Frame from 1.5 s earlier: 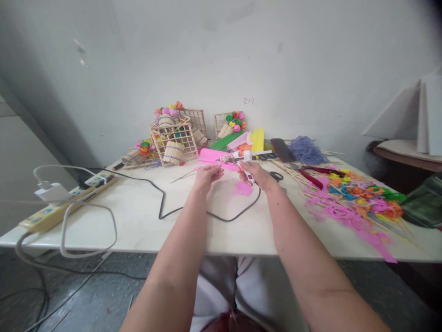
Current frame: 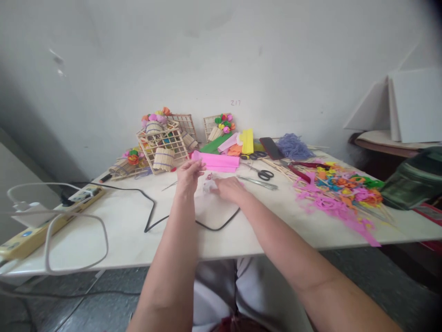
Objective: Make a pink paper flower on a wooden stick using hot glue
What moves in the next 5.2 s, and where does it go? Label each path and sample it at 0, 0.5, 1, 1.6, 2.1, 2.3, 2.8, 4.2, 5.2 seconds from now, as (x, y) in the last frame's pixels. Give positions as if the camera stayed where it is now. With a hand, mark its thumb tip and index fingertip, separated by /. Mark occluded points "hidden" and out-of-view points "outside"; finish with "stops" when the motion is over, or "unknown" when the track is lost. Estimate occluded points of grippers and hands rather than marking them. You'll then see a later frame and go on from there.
white hot glue gun: (211, 184) (223, 189) stops
pink paper flower on a wooden stick: (198, 161) (210, 164) (225, 170) (226, 170) (227, 170) (226, 170) (226, 170) (221, 168) (222, 168)
left hand: (201, 161)/(200, 161) (212, 164)/(211, 164) (226, 173)/(227, 173) (228, 174)/(228, 175) (227, 172)/(227, 172) (227, 172)/(227, 173) (227, 173)/(227, 172) (223, 170)/(222, 170) (223, 170)/(223, 171)
right hand: (214, 189)/(215, 182) (218, 176)/(220, 182) (228, 163)/(228, 168) (228, 165)/(229, 170) (229, 164)/(229, 168) (229, 164)/(228, 168) (228, 164)/(228, 168) (252, 171)/(250, 171) (256, 176)/(253, 175)

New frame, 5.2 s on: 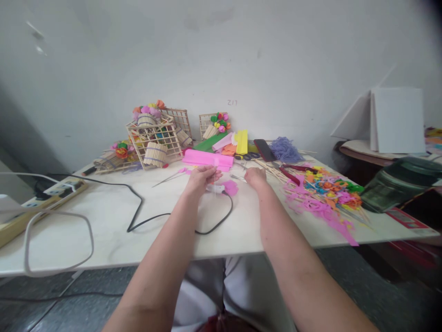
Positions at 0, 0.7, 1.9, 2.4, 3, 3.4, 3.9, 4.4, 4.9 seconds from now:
pink paper flower on a wooden stick: (216, 167) (216, 167) (223, 170) (226, 171) (224, 169) (223, 168) (223, 168) (222, 168) (220, 167)
left hand: (218, 169)/(217, 169) (218, 169)/(217, 169) (222, 172)/(222, 172) (225, 177)/(225, 175) (223, 173)/(223, 171) (223, 172)/(223, 171) stops
right hand: (248, 177)/(246, 176) (248, 175)/(246, 177) (229, 166)/(230, 168) (230, 163)/(230, 161) (228, 163)/(229, 164) (227, 162)/(229, 163) (228, 162)/(231, 163) (226, 165)/(229, 164) (223, 167)/(222, 168)

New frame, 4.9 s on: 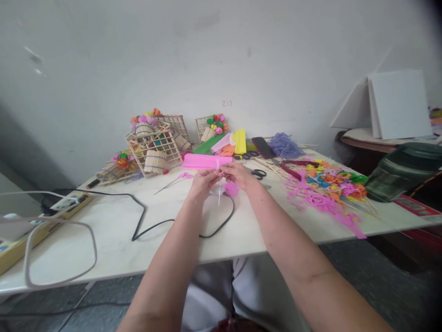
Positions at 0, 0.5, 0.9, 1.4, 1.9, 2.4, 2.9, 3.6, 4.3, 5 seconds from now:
white hot glue gun: (218, 190) (218, 190) (218, 190) (218, 190) (218, 190) (218, 190) (218, 190) (204, 188) (216, 178) (224, 159)
pink paper flower on a wooden stick: (218, 169) (207, 166) (205, 166) (210, 167) (210, 167) (210, 166) (205, 165) (193, 163) (175, 164) (200, 168)
left hand: (219, 172)/(219, 171) (210, 167)/(208, 167) (207, 167)/(205, 167) (211, 168)/(211, 168) (211, 168)/(212, 168) (212, 168)/(212, 168) (207, 166)/(205, 166) (195, 163)/(194, 162) (179, 165)/(178, 162) (201, 169)/(201, 170)
right hand: (221, 168)/(221, 170) (222, 168)/(224, 171) (213, 183)/(216, 185) (213, 177)/(217, 180) (212, 179)/(216, 180) (210, 180)/(215, 181) (215, 175)/(216, 178) (216, 193)/(211, 185) (226, 180)/(225, 174) (221, 165)/(225, 173)

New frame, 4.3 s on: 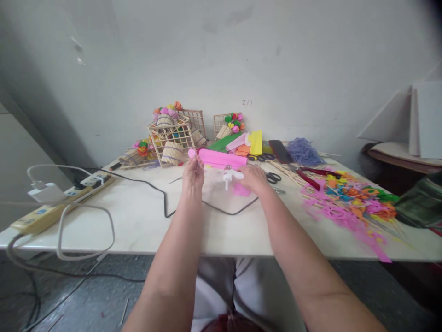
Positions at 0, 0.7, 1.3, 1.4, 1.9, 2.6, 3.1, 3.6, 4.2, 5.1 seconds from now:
white hot glue gun: (232, 175) (247, 158) stops
pink paper flower on a wooden stick: (193, 157) (215, 164) stops
left hand: (196, 158)/(196, 155) (217, 165)/(216, 166) stops
right hand: (240, 179)/(239, 173) (238, 163)/(241, 172) stops

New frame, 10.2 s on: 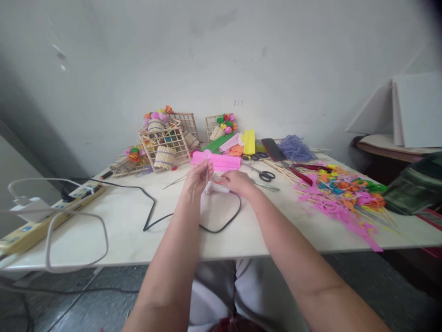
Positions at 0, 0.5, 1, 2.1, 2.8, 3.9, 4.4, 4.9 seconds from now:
pink paper flower on a wooden stick: (207, 159) (214, 162) (220, 166) (228, 176) (229, 175) stops
pink paper petal: hidden (239, 186) (237, 178) (234, 170) (233, 170) (230, 168) stops
left hand: (208, 163)/(208, 161) (214, 165)/(214, 163) (218, 169)/(220, 168) (227, 178)/(229, 175) (227, 178)/(229, 176) (230, 173)/(230, 173) (230, 174)/(231, 177) (231, 176)/(231, 178)
right hand: (221, 181)/(221, 181) (241, 195)/(246, 190) (237, 178)/(242, 177) (237, 168)/(237, 167) (236, 165)/(236, 164) (228, 164)/(231, 167) stops

